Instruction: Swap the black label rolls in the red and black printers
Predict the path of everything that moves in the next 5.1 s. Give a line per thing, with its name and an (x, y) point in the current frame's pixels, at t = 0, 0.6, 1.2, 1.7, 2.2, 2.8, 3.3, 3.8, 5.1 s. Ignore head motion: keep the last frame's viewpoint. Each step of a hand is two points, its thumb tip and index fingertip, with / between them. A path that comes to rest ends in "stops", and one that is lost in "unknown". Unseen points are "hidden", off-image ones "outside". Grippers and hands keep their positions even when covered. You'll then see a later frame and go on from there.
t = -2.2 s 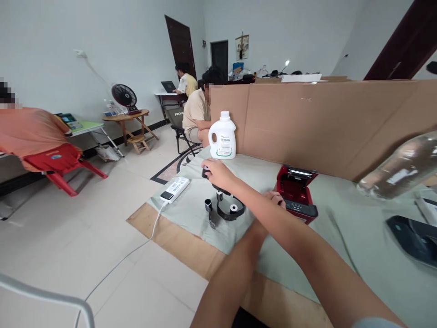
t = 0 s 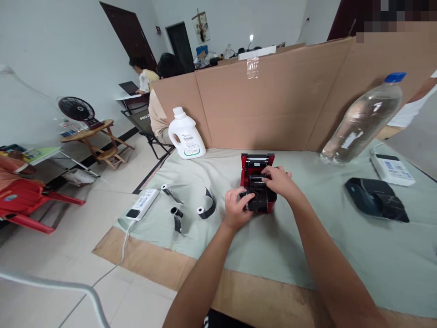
red and black label printer: (258, 187) (257, 187) (256, 188) (257, 188) (256, 189) (258, 186) (193, 162) (190, 164) (190, 165)
small black label printer: (371, 198) (371, 198) (371, 198) (371, 198) (371, 198) (371, 198) (371, 198) (371, 198) (258, 183)
left hand: (251, 202)/(253, 195) (249, 204)/(256, 198) (246, 206)/(253, 204) (246, 205)/(255, 202) (249, 201)/(245, 183) (241, 190)/(241, 179) (181, 163)/(183, 165) (174, 162)/(177, 161) (285, 257)/(292, 243)
right hand: (264, 178)/(261, 175) (262, 183)/(257, 179) (272, 164)/(271, 166) (274, 186)/(272, 173) (271, 186)/(272, 171) (262, 204)/(269, 181) (195, 171)/(200, 151) unknown

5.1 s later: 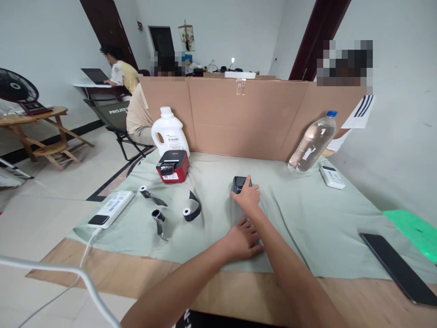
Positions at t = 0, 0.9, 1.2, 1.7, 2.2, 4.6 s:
black label roll with crinkled tail: hidden hidden hidden hidden (241, 183) (175, 201)
left hand: (265, 248)/(270, 236) (229, 192)/(234, 184) (228, 193)/(233, 186) (235, 191)/(234, 185) stops
right hand: (232, 192)/(250, 176) (252, 196)/(249, 188) (252, 196)/(249, 188) (253, 189)/(249, 180) (248, 180)/(245, 178) unknown

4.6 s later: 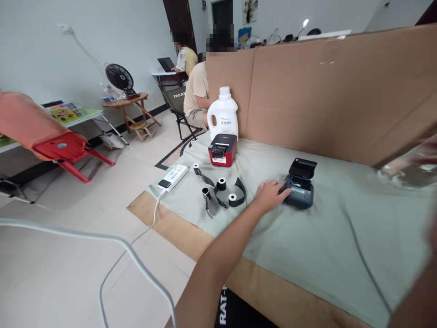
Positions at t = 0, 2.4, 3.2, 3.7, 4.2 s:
black label roll with matte tail: (233, 200) (315, 167) (300, 182) (302, 182) hidden
left hand: (292, 190)/(286, 184) (286, 195)/(287, 183) (294, 202)/(298, 193) (289, 200)/(301, 200) (290, 205)/(300, 206)

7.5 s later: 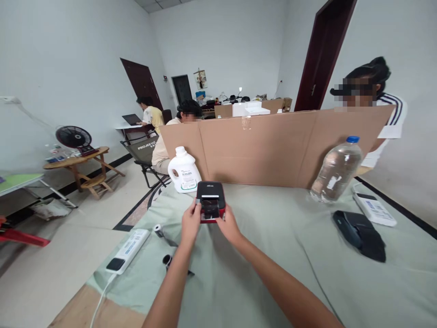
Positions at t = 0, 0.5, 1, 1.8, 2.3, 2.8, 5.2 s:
red and black label printer: (211, 200) (259, 225) (261, 229) stops
left hand: (199, 203)/(200, 197) (248, 230)/(244, 220) (247, 238)/(245, 226) (246, 241)/(250, 231) (246, 242)/(251, 231) (246, 241)/(249, 229) (252, 228)/(240, 231)
right hand: (216, 214)/(216, 203) (269, 244)/(273, 228) (268, 248)/(275, 227) stops

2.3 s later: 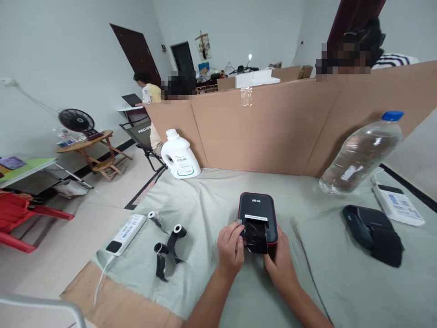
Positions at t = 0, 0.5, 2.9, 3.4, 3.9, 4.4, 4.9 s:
black label roll with long glossy tail: hidden hidden (256, 221) (256, 221) (250, 211) (244, 203) (200, 193)
left hand: (238, 236)/(244, 225) (238, 235)/(242, 222) (244, 222)/(233, 224) (235, 219)/(228, 229) (233, 218)/(226, 228) (231, 214)/(226, 224) (231, 213)/(228, 223)

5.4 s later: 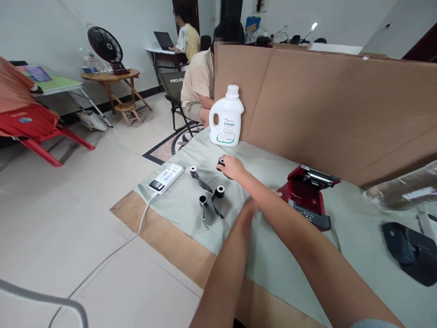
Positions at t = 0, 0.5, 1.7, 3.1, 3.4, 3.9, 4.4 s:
black label roll with crinkled tail: (220, 192) (220, 192) (303, 192) (308, 200) (305, 203) (310, 206) hidden
left hand: (283, 195)/(275, 199) (285, 193)/(276, 200) (279, 184)/(276, 192) (307, 224)/(291, 198) (311, 224)/(292, 200) (310, 232)/(290, 201) (299, 221)/(287, 199)
right hand: (217, 166)/(222, 163) (216, 174)/(221, 168) (311, 189)/(310, 187) (308, 198)/(305, 197) (309, 198)/(303, 194) (340, 186)/(331, 183) (327, 208)/(326, 195)

